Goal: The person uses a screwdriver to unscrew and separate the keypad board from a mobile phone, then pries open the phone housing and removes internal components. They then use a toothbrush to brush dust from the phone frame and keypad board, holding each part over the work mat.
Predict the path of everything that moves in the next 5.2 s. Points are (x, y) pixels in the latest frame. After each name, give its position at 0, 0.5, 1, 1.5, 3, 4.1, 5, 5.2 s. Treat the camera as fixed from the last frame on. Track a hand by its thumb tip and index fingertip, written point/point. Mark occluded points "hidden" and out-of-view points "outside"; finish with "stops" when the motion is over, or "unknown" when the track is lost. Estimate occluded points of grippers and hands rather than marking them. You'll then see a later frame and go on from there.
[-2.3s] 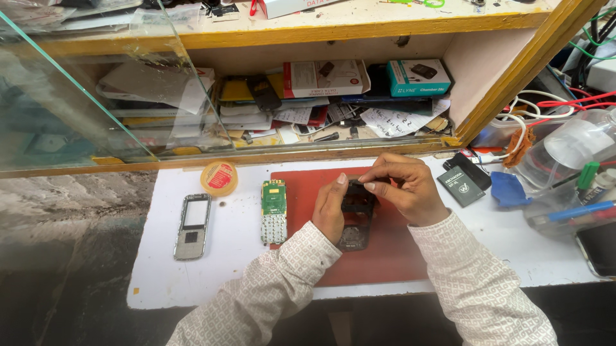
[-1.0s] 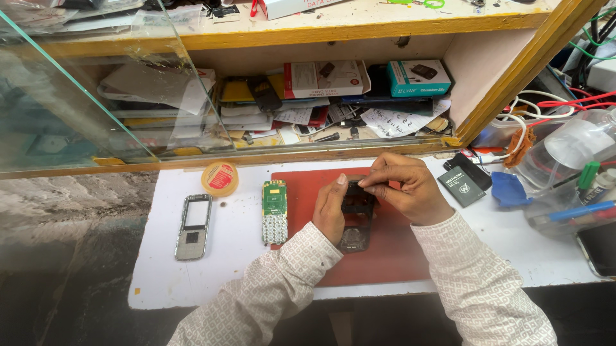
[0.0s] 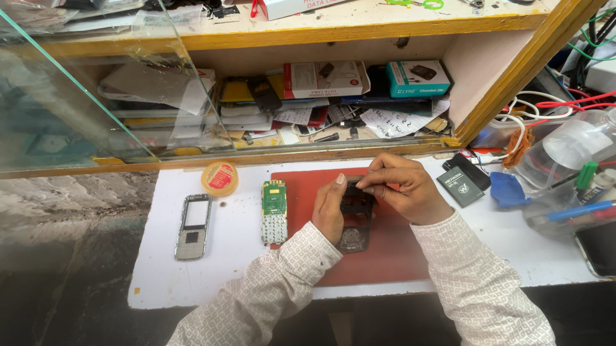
black phone housing frame: (356, 215) (356, 216) (353, 213) (346, 207) (352, 213) stops
left hand: (340, 176)/(365, 184) (340, 177)/(367, 187) (336, 172)/(366, 179) (358, 180)/(355, 173) (327, 169)/(354, 180) (331, 170)/(357, 181) stops
right hand: (371, 193)/(362, 186) (370, 192)/(363, 186) (372, 169)/(372, 165) (371, 176)/(366, 171) (354, 183)/(352, 176) (360, 184)/(357, 178) stops

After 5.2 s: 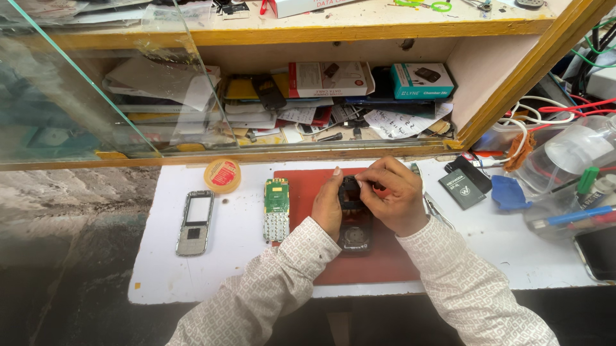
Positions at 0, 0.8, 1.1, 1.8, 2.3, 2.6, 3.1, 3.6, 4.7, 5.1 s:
black phone housing frame: (353, 214) (353, 213) (358, 211) (365, 206) (365, 207) (366, 208) (371, 211) (368, 210) (361, 213) (363, 212)
small thin metal blade: hidden hidden hidden hidden hidden hidden (368, 184) (371, 175) (404, 217) (404, 217)
left hand: (334, 170)/(361, 182) (334, 170)/(360, 183) (362, 185)/(377, 179) (376, 199)/(377, 195) (377, 200)/(376, 199) (379, 202)/(377, 199) (379, 200)/(380, 199) (377, 195)/(381, 193) (371, 190)/(373, 193) (373, 188)/(374, 192)
right hand: (363, 183)/(361, 177) (364, 183)/(362, 177) (387, 167)/(391, 158) (381, 185)/(384, 175) (378, 188)/(381, 177) (378, 188)/(380, 176) (374, 179)/(372, 169) (374, 170)/(371, 161) (428, 213)/(429, 202) (357, 342)/(359, 339)

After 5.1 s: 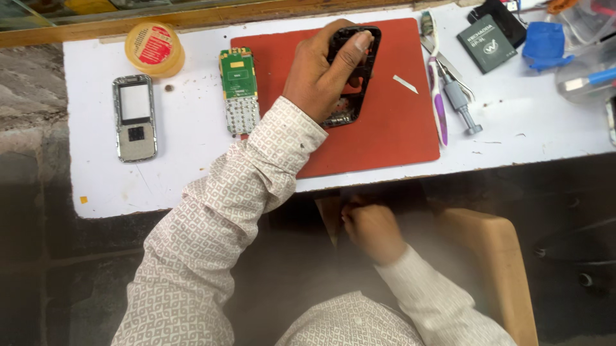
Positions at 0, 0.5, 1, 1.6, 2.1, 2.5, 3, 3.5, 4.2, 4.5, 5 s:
black phone housing frame: (351, 78) (346, 75) (344, 73) (346, 71) (341, 63) (357, 65) (334, 88) (336, 167) (343, 197) (323, 193) (325, 192)
white and purple toothbrush: (435, 82) (435, 82) (435, 82) (435, 82) (435, 82) (430, 76) (433, 70) (423, 150) (350, 209) (340, 236) (329, 213)
left hand: (366, 39)/(366, 49) (358, 33)/(358, 48) (351, 42)/(356, 36) (346, 43)/(353, 32) (335, 43)/(337, 22) (349, 58)/(359, 33) (320, 53)/(327, 18) (328, 151)/(318, 152) (304, 184)/(329, 133) (282, 184)/(301, 126) (278, 180)/(305, 127)
right hand: (344, 218)/(346, 216) (338, 218)/(337, 215) (334, 215)/(328, 194) (390, 169)/(377, 179) (362, 104)/(364, 98) (415, 96)/(431, 80) (429, 88)/(435, 74) (424, 168)/(409, 155) (365, 219)/(351, 191) (358, 241)/(350, 210) (353, 232)/(338, 202)

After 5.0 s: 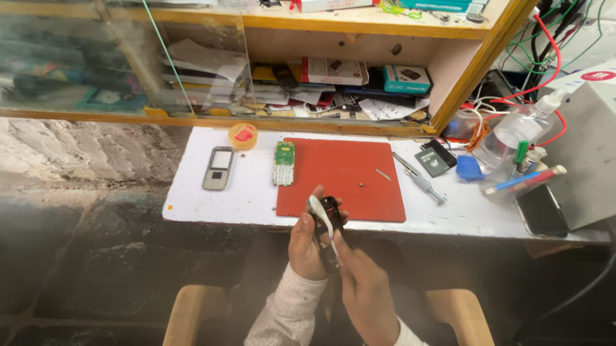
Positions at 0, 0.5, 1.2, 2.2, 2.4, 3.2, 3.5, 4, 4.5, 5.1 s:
black phone housing frame: (328, 232) (324, 232) (306, 211) (318, 236) (325, 236) (329, 236) (329, 235) (310, 163) (312, 158) (312, 158)
white and purple toothbrush: (330, 231) (326, 234) (367, 233) (380, 229) (353, 237) (341, 239) (343, 237) (403, 230) (409, 231) (403, 180)
tiny dark phone component: (361, 185) (361, 185) (361, 185) (361, 185) (361, 185) (361, 185) (361, 185) (361, 185) (363, 178) (365, 169)
left hand: (301, 213)/(321, 190) (299, 214)/(316, 188) (319, 226)/(299, 185) (298, 213)/(321, 194) (307, 219)/(327, 197) (315, 225)/(323, 198) (316, 221)/(325, 197) (301, 131)/(307, 133) (359, 186)/(361, 173) (355, 167)/(359, 169)
right hand: (344, 269)/(336, 237) (340, 268)/(334, 239) (371, 263)/(370, 236) (393, 252)/(389, 230) (367, 270)/(364, 244) (350, 274)/(349, 251) (353, 269)/(351, 246) (400, 262)/(403, 240) (406, 263)/(410, 243) (409, 205)/(407, 186)

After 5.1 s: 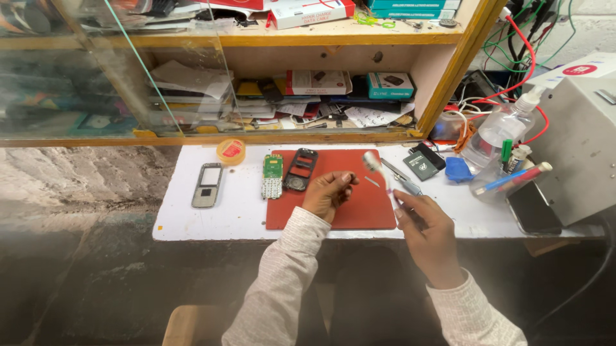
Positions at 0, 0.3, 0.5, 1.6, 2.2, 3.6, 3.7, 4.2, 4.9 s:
white and purple toothbrush: (389, 188) (386, 200) (388, 199) (387, 201) (387, 201) (354, 197) (352, 202) (350, 199) (368, 208)
tiny dark phone component: (353, 179) (353, 181) (355, 183) (359, 189) (358, 189) (341, 176) (336, 175) (337, 176) (331, 174)
left hand: (345, 177)/(349, 178) (345, 180)/(349, 180) (349, 185)/(352, 183) (354, 187)/(357, 187) (353, 186)/(356, 185) (338, 177)/(342, 176) (332, 173)/(336, 173) (333, 175)/(338, 174) (327, 174)/(334, 175)
right hand: (397, 213)/(395, 193) (399, 219)/(396, 203) (401, 219)/(398, 203) (404, 222)/(398, 206) (403, 222)/(397, 208) (358, 222)/(358, 203) (356, 229)/(358, 211) (354, 224)/(355, 205) (367, 234)/(370, 216)

